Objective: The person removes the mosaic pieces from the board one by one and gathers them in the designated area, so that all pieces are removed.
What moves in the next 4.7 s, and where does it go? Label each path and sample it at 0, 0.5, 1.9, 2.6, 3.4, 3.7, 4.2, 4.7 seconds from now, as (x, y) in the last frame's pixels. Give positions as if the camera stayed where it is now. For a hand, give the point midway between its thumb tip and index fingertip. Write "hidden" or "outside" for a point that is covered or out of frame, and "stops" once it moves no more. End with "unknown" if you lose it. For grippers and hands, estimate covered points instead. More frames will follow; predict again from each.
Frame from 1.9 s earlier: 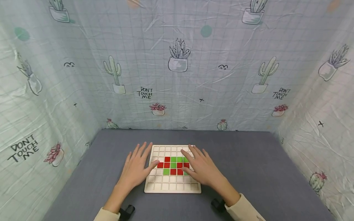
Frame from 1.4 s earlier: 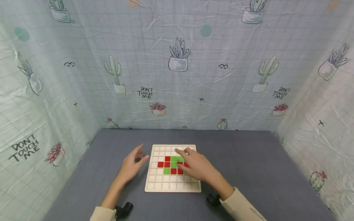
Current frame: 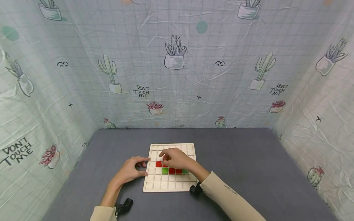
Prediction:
red square mosaic tile: (159, 164) (159, 164) (158, 164) (158, 164) (162, 159) (165, 157) (172, 154) (181, 151)
right hand: (159, 160) (157, 162) (157, 166) (158, 163) (161, 158) (165, 156) (171, 153) (181, 151)

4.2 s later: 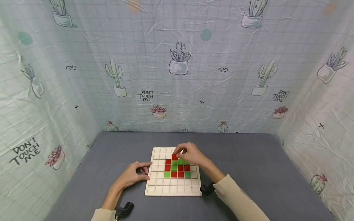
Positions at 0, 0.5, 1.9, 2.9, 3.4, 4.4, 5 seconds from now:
red square mosaic tile: (175, 157) (184, 155) (206, 154) stops
right hand: (174, 156) (184, 154) (206, 153) stops

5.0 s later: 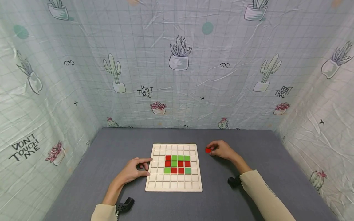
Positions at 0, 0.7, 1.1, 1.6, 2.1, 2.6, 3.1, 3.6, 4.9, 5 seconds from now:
red square mosaic tile: (168, 158) (168, 158) (168, 158) (168, 158) (168, 158) (168, 158) (168, 158) (168, 158) (180, 152) (184, 151)
right hand: (208, 152) (198, 148) (178, 152) (166, 158) (167, 158) (167, 158) (167, 159) (168, 157) (178, 151) (182, 150)

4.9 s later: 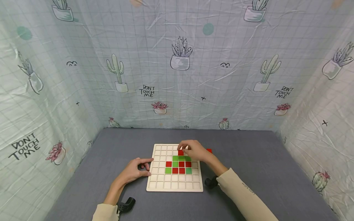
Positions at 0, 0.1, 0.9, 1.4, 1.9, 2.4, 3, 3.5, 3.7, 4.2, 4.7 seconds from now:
red square mosaic tile: (181, 152) (185, 151) (214, 151) (219, 151) stops
right hand: (179, 150) (183, 149) (212, 149) (218, 149) stops

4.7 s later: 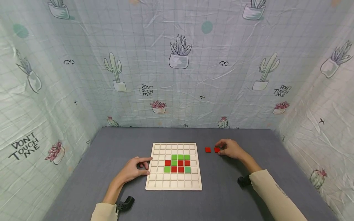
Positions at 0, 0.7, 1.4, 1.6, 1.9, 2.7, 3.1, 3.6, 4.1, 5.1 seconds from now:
right hand: (216, 150) (199, 146) (172, 154) (168, 158) (165, 163) (165, 164) (165, 164) (165, 163) (165, 161) (169, 159)

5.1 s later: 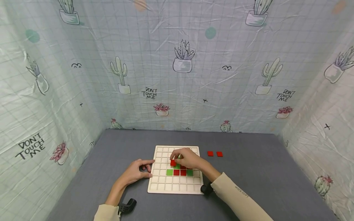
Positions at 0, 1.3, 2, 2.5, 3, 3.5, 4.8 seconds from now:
red square mosaic tile: (173, 163) (214, 154) (227, 155) stops
right hand: (171, 161) (213, 153) (226, 152) stops

